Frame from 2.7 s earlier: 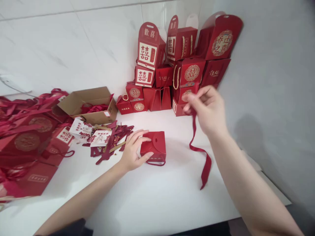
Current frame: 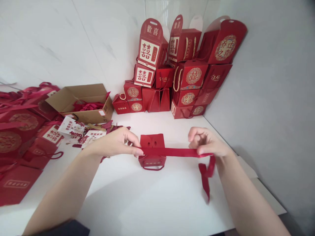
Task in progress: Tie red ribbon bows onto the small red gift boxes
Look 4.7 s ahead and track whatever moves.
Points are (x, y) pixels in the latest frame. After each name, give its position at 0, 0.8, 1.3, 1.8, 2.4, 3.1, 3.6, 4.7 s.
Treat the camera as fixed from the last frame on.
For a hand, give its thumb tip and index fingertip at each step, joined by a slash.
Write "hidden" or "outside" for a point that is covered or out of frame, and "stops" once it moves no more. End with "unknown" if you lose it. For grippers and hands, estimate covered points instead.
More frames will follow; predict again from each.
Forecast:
small red gift box with cord handle: (153, 151) (153, 151) (153, 152) (153, 154) (152, 153) (146, 150) (147, 151) (139, 153)
red satin ribbon: (190, 153) (170, 146) (174, 156) (173, 153) (176, 155) (168, 154) (166, 152) (156, 143)
left hand: (141, 153)/(136, 156) (150, 141)/(151, 143) (155, 152)/(155, 144) (154, 147)/(156, 142) (147, 142)/(145, 144) (133, 140)/(138, 127) (134, 144)/(139, 139) (117, 135)/(116, 138)
right hand: (195, 153)/(190, 143) (167, 137)/(165, 144) (167, 137)/(172, 146) (164, 136)/(169, 145) (159, 126)/(157, 126) (145, 131)/(143, 124) (138, 137)/(136, 130) (165, 135)/(166, 139)

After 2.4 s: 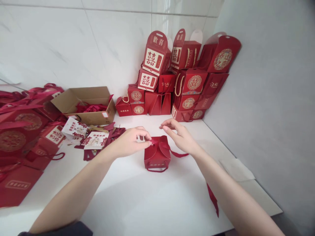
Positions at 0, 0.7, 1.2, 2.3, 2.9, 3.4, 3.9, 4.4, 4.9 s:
small red gift box with cord handle: (157, 153) (152, 150) (153, 151) (147, 152) stops
red satin ribbon: (180, 155) (173, 154) (171, 152) (160, 144) (158, 142) (156, 140) (161, 127) (156, 117) (145, 117)
left hand: (153, 142)/(151, 144) (139, 141)/(143, 128) (140, 144)/(144, 139) (124, 135)/(121, 138) (145, 145)/(138, 150) (134, 143)/(127, 149) (140, 129)/(143, 134) (147, 108)/(143, 92) (149, 104)/(149, 104)
right hand: (164, 127)/(162, 128) (152, 132)/(149, 125) (144, 137)/(142, 131) (169, 136)/(170, 141) (165, 144)/(166, 150) (168, 135)/(173, 141) (172, 105)/(177, 106) (170, 96)/(178, 85) (152, 113)/(158, 91)

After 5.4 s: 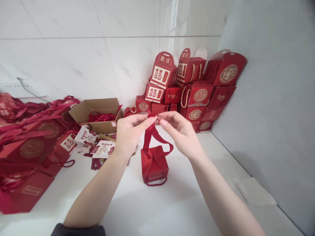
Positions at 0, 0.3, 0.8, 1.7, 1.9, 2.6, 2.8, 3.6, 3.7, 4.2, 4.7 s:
small red gift box with cord handle: (155, 165) (155, 165) (155, 165) (156, 168) (158, 168) (166, 166) stops
red satin ribbon: (152, 131) (158, 135) (160, 134) (167, 131) (169, 128) (171, 123) (176, 126) (183, 127) (179, 126) (168, 151) (169, 149)
left hand: (156, 119)/(154, 116) (167, 128)/(160, 117) (165, 128)/(161, 114) (154, 165)/(162, 149) (156, 168)/(164, 151) (165, 164)/(169, 159) (165, 167)/(170, 161) (169, 161)/(168, 163) (169, 161)/(168, 162) (169, 160)/(170, 159) (169, 160)/(169, 159)
right hand: (161, 123)/(160, 117) (163, 123)/(165, 124) (166, 123)/(167, 124) (175, 113)/(173, 112) (179, 105)/(173, 104) (178, 106)/(173, 105) (187, 102)/(182, 100) (197, 102)/(190, 99) (193, 103)/(187, 98) (174, 157)/(170, 151) (172, 145)/(170, 146)

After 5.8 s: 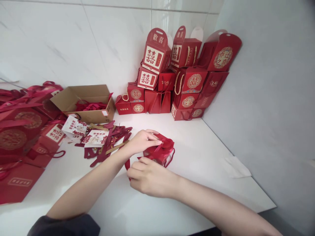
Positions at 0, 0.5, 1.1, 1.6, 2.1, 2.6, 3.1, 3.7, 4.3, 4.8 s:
red satin ribbon: (155, 152) (145, 160) (156, 145) (154, 148) (158, 149) stops
right hand: (133, 180)/(138, 184) (148, 147)/(148, 146) (170, 142)/(166, 135) (167, 143)/(165, 145) (168, 147)/(167, 148) (162, 144)/(158, 146) (162, 145)/(160, 147) stops

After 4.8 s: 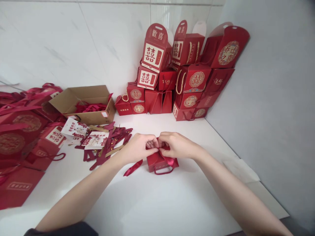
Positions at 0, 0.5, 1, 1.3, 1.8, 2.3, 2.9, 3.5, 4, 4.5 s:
left hand: (155, 150)/(158, 149) (155, 149)/(158, 151) (155, 148)/(158, 150) (155, 149)/(157, 151) (155, 150)/(157, 151) (155, 149)/(157, 150) (156, 151)/(157, 151) (156, 150)/(157, 150) (156, 150)/(157, 150) (153, 152)/(147, 146)
right hand: (164, 150)/(163, 149) (163, 150)/(162, 149) (162, 146)/(159, 149) (165, 147)/(162, 149) (167, 144)/(159, 142) (165, 145)/(158, 143) (163, 147)/(157, 143) (168, 142)/(160, 141) (188, 133)/(184, 132) (168, 140)/(174, 154)

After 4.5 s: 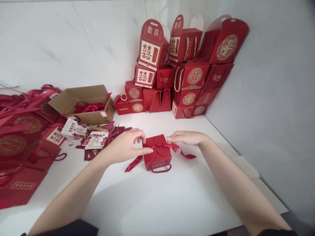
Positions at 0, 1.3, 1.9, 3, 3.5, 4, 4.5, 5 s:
red satin ribbon: (159, 146) (155, 147) (155, 148) (154, 144) (153, 146) (151, 146) (151, 147) (154, 143)
left hand: (151, 150)/(145, 145) (136, 150)/(134, 152) (134, 155)/(134, 154) (155, 149)/(157, 141) (156, 152)/(158, 144) (132, 156)/(134, 154) (131, 155)/(129, 160) (153, 140)/(155, 142)
right hand: (166, 139)/(172, 152) (171, 147)/(175, 150) (171, 148)/(175, 151) (169, 143)/(165, 144) (160, 152)/(152, 149) (167, 142)/(172, 152) (166, 146)/(171, 149) (166, 145)/(170, 148)

